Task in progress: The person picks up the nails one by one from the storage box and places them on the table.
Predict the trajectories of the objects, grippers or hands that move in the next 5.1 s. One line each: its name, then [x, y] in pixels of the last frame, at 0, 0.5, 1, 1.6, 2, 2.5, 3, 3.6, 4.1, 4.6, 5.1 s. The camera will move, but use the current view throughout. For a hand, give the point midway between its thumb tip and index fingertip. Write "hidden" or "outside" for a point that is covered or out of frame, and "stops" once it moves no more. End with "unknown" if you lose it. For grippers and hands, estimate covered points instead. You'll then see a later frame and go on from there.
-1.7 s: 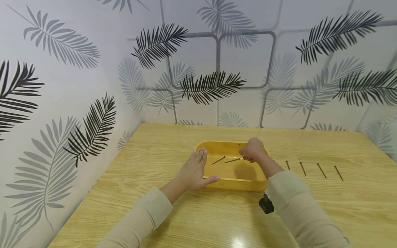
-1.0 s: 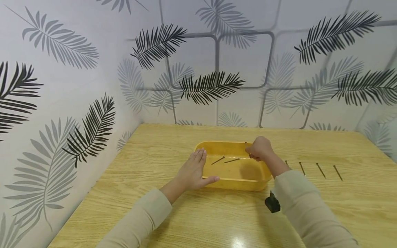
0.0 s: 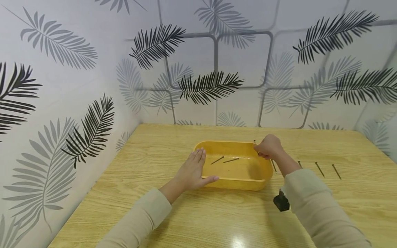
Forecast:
dark metal nail: [257, 148] [262, 149] [268, 150] [278, 153] [283, 157] [287, 162] [289, 169] [292, 176] [294, 182] [296, 185] [294, 186]
right hand: [254, 150] [259, 151] [264, 152] [273, 155] [278, 159] [281, 164] [284, 170] [288, 177] [290, 182] [292, 185] [292, 186]

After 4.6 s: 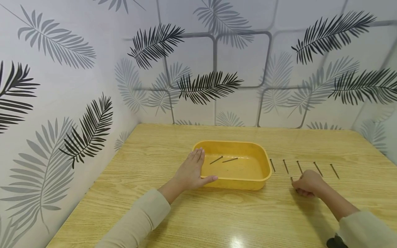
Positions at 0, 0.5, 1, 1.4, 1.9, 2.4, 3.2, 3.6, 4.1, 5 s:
right hand: [290, 185] [291, 186] [290, 187] [290, 184] [285, 169] [274, 161] [253, 153] [247, 153] [240, 155] [230, 157]

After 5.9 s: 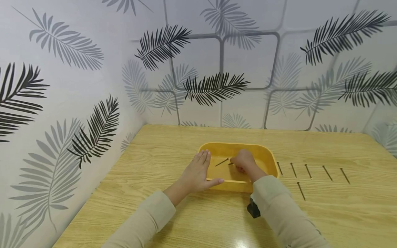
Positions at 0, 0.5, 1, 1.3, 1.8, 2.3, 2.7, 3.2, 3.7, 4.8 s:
dark metal nail: [235, 163] [235, 163] [235, 162] [236, 165] [238, 167] hidden hidden hidden [243, 166] [250, 155]
right hand: [233, 161] [234, 161] [235, 161] [235, 162] [237, 162] [238, 163] [239, 163] [240, 163] [243, 163] [249, 156]

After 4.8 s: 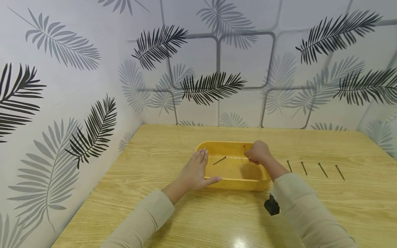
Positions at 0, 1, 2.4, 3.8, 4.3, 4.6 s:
dark metal nail: [247, 153] [256, 148] [274, 148] [288, 156] [294, 158] [299, 161]
right hand: [246, 154] [253, 150] [272, 150] [283, 159] [288, 161] [293, 164]

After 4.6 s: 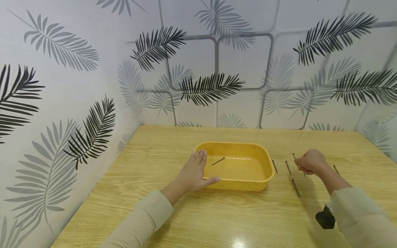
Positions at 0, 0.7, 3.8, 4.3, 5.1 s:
dark metal nail: [297, 161] [303, 168] hidden hidden [310, 189]

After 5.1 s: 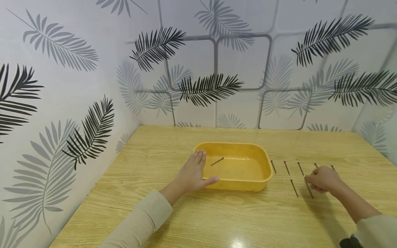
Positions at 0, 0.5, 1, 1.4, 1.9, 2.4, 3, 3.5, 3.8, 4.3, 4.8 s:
right hand: [302, 178] [292, 171] [280, 165] [272, 161] [260, 158] [249, 158] [236, 158] [229, 157] [223, 157] [218, 157] [216, 158]

